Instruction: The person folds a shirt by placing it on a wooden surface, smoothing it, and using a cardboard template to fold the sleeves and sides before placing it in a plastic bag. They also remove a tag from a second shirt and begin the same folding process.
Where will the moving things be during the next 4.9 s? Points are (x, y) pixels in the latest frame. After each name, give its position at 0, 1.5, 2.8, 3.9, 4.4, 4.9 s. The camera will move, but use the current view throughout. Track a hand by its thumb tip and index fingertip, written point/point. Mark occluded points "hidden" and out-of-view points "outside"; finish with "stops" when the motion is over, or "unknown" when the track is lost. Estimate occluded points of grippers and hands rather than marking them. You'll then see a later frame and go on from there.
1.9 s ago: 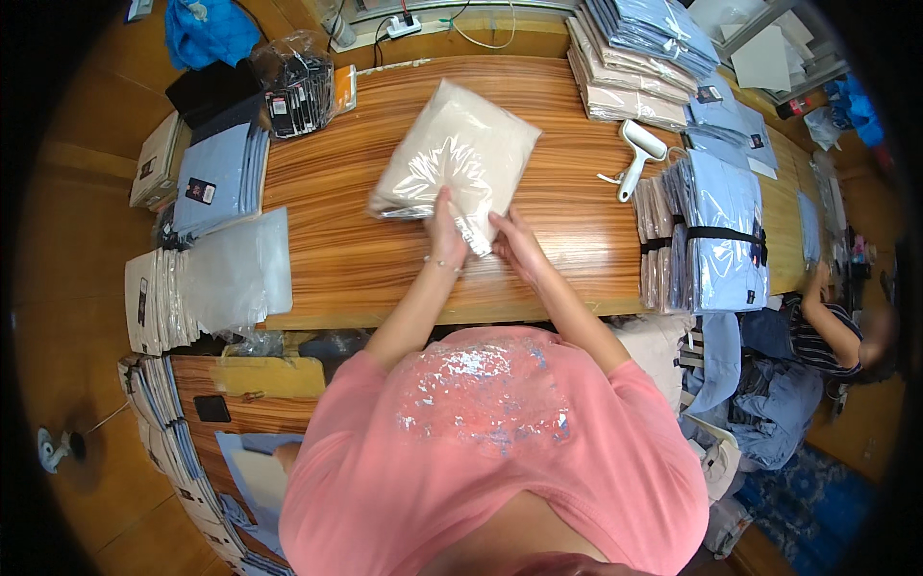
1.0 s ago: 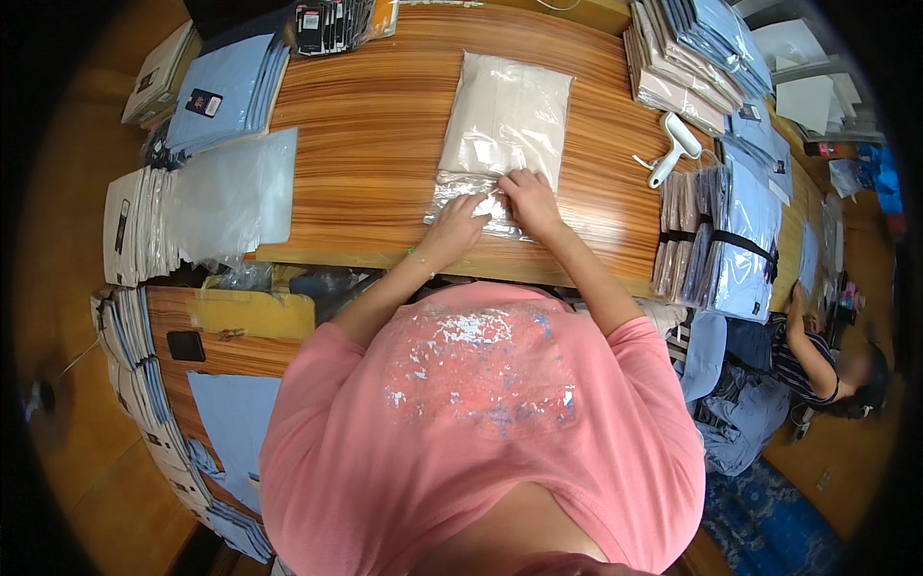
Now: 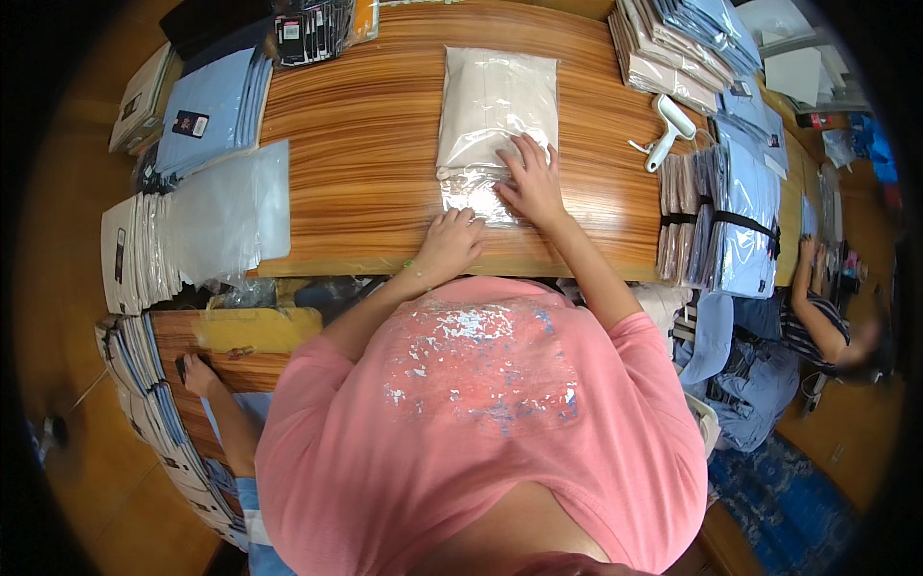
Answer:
left hand: (485, 240)/(480, 221) (520, 190)/(544, 179) stops
right hand: (505, 177)/(504, 155) (458, 270)/(453, 266) (530, 229)/(529, 225) (531, 253)/(527, 243) (547, 248)/(542, 234) (551, 260)/(545, 245)

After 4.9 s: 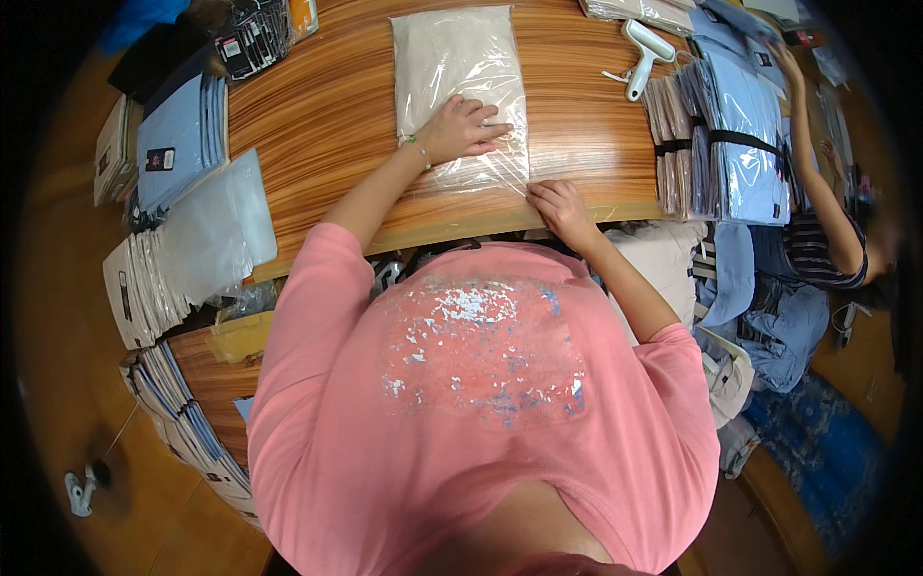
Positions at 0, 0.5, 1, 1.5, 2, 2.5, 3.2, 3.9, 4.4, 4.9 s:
folded beige shirt in clear plastic bag: (460, 86) (459, 88) (457, 84) (457, 72) (451, 69) (460, 64) (454, 62) (455, 66) (455, 59) (473, 74)
left hand: (490, 147)/(510, 126) (408, 177)/(421, 161) (404, 162)/(408, 150) (400, 108)/(405, 115) (392, 72)/(400, 76) (403, 70)/(403, 75) (412, 73)/(409, 74) (408, 104)/(395, 81) (432, 125)/(416, 90) (399, 13)/(381, 16)
right hand: (541, 210)/(531, 195) (564, 178)/(551, 161) (529, 153)/(524, 140) (522, 86)/(524, 93) (512, 85)/(513, 86) (511, 62)/(506, 66) (508, 64)/(518, 65) (503, 81)/(514, 57) (517, 108)/(510, 85) outside

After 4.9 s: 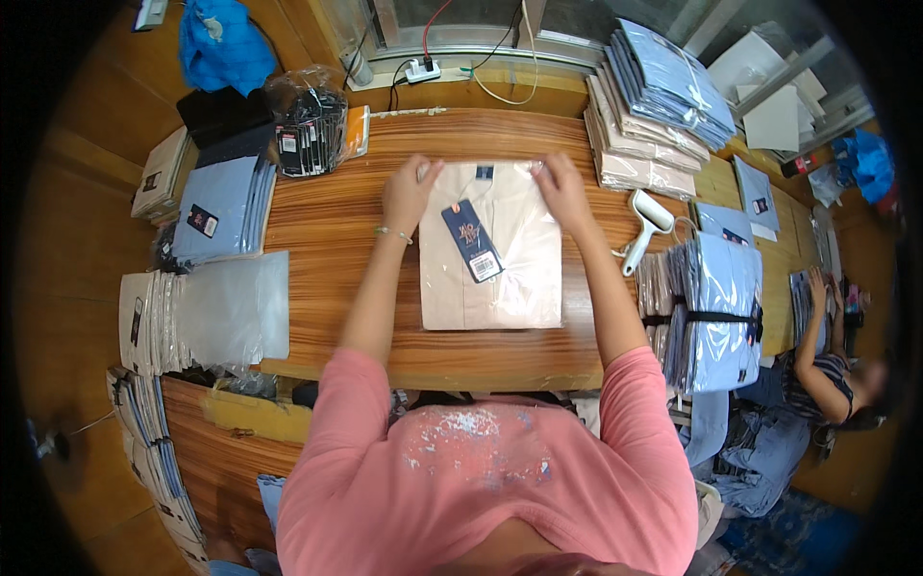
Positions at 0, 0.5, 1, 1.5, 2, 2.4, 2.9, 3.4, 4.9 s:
folded beige shirt in clear plastic bag: (490, 245) (478, 254) (478, 252) (477, 254) (474, 314) (339, 267) (151, 183) (160, 175) hidden
left hand: (439, 171)/(424, 168) (469, 204)/(468, 193) (471, 202)/(471, 192) (455, 198)/(449, 185) (423, 295)/(431, 283) (276, 296)/(274, 279) (125, 219)/(118, 222) (152, 197)/(142, 203) (633, 423)/(636, 422)
right hand: (532, 175)/(536, 164) (473, 204)/(478, 190) (473, 205)/(476, 190) (490, 191)/(500, 175) (513, 285)/(502, 282) (409, 227)/(394, 206) (364, 277)/(359, 248) (369, 282)/(365, 254) (633, 438)/(635, 433)

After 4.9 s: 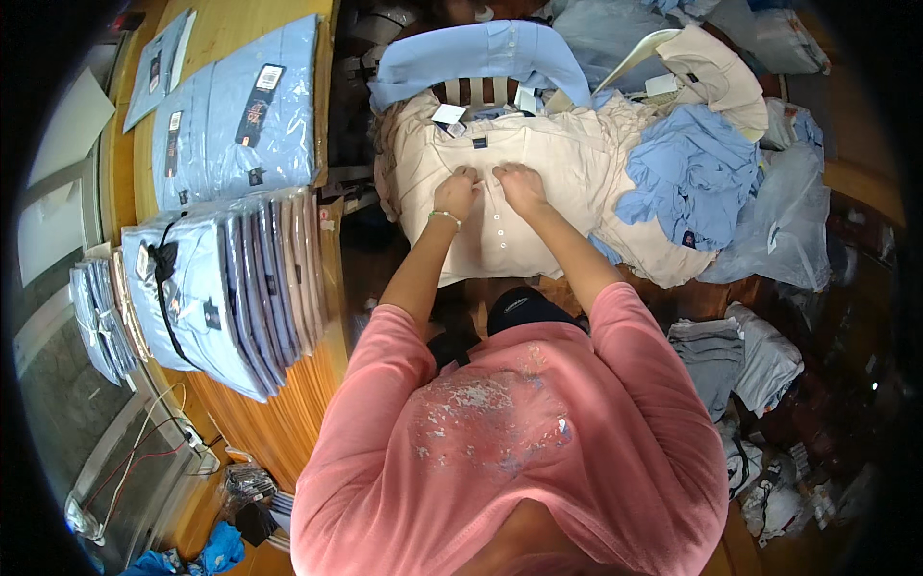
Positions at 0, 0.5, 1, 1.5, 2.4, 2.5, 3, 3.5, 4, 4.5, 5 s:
loose beige buttoned shirt: (493, 202) (483, 210) (474, 234) (454, 266) (425, 242) (424, 240) (420, 240) (424, 263) (424, 265) (420, 278) (418, 281)
small red thread snips: hidden hidden hidden hidden (243, 344) (245, 344) (322, 312) (486, 255) (489, 268) (482, 270) (482, 275)
small white tag: hidden hidden hidden (432, 227) hidden hidden hidden (457, 270) (456, 269) (454, 282) (459, 286)
left hand: (474, 186)/(476, 179) (490, 193)/(485, 174) (480, 228)/(476, 202) (441, 232)/(444, 226) (440, 288)/(446, 279) (441, 288)/(448, 279) (406, 276)/(417, 263) (456, 273)/(460, 263) (463, 290)/(438, 278) (461, 296)/(430, 291) (459, 295)/(432, 293)
right hand: (505, 179)/(499, 172) (494, 185)/(500, 170) (500, 210)/(502, 205) (456, 243)/(455, 237) (268, 353)/(256, 344) (269, 349)/(259, 342) (339, 392)/(327, 374) (478, 278)/(482, 270) (471, 277)/(471, 271) (481, 281)/(485, 263) (479, 287)/(484, 265)

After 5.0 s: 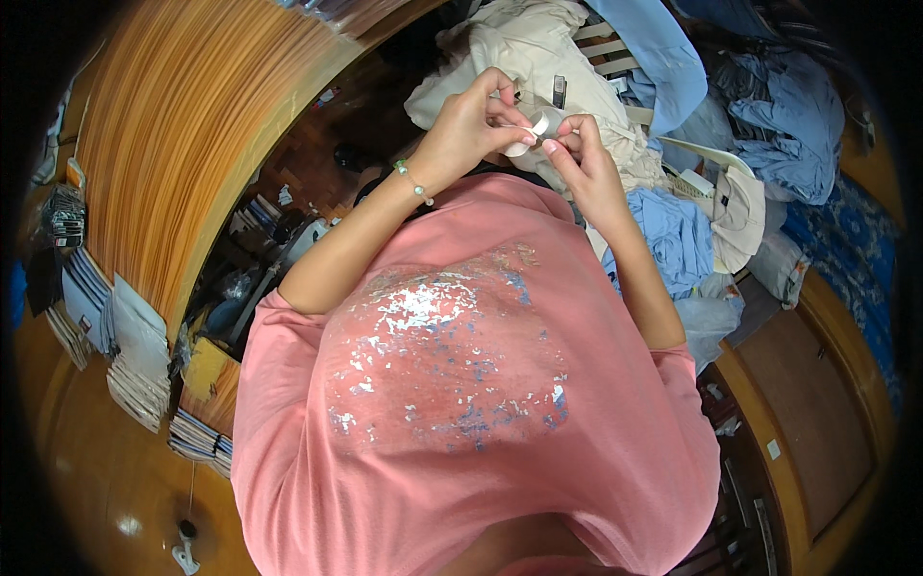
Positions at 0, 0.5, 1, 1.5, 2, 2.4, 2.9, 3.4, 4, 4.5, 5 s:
small red thread snips: (557, 138) (563, 135) (563, 135) (562, 134) (562, 135) (562, 137) (565, 131) (567, 136) (579, 133) (575, 142) (563, 148)
small white tag: (541, 125) (552, 125) (550, 121) (545, 119) (534, 119) (535, 118) (532, 112) (536, 126) (547, 122) (579, 127) (568, 131)
left hand: (529, 131)/(508, 106) (533, 133)/(510, 108) (537, 131)/(511, 105) (534, 129)/(509, 106) (531, 125)/(513, 102) (533, 129)/(515, 105) (525, 123)/(504, 98) (526, 138)/(516, 112) (527, 153)/(526, 137) (527, 143)/(520, 116) (529, 142)/(518, 109)
right hand: (546, 143)/(562, 135) (548, 143)/(562, 136) (550, 137)/(558, 135) (550, 135)/(558, 135) (549, 135)/(556, 132) (549, 135)/(553, 133) (558, 128)/(560, 122) (539, 129)/(537, 126) (552, 122)/(553, 120) (558, 141)/(572, 124) (545, 150)/(562, 134)

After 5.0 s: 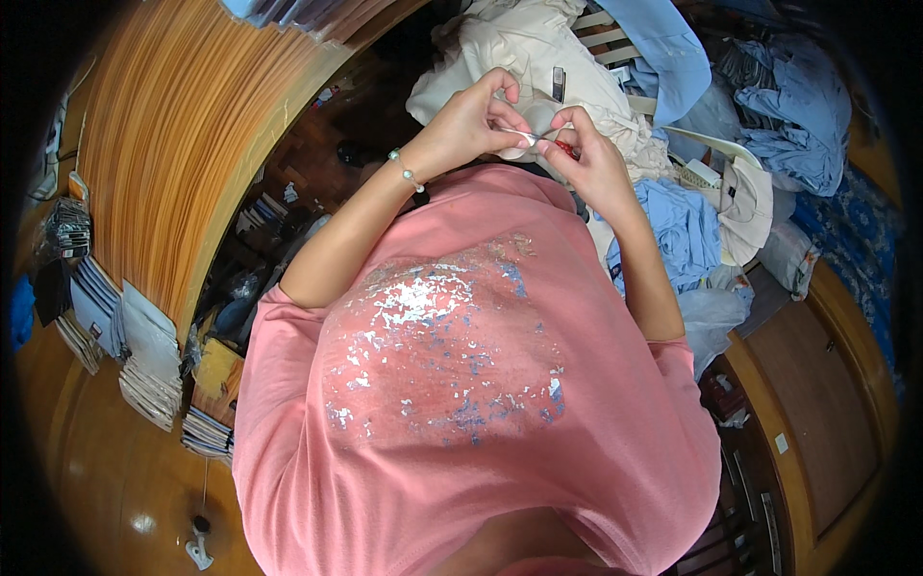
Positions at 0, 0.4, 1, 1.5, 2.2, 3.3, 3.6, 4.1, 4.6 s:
loose beige buttoned shirt: (515, 81) (516, 82) (515, 75) (513, 74) (523, 102) (522, 107) (553, 121) (573, 132) (573, 113)
small red thread snips: (560, 144) (560, 144) (582, 104) (231, 103) hidden hidden hidden hidden hidden
left hand: (525, 139)/(512, 106) (525, 139)/(513, 107) (519, 118)/(524, 114) (488, 142)/(488, 128) (492, 115)/(515, 114) (482, 99)/(498, 93) (500, 90)/(522, 95) (567, 106)/(564, 100) (600, 79)/(609, 76)
right hand: (540, 146)/(559, 130) (541, 146)/(557, 131) (571, 116)/(580, 99) (248, 108)/(238, 93) (534, 137)/(530, 134) (567, 120)/(563, 122) (607, 142)/(603, 142) (638, 122)/(629, 119) (594, 96)/(610, 102)

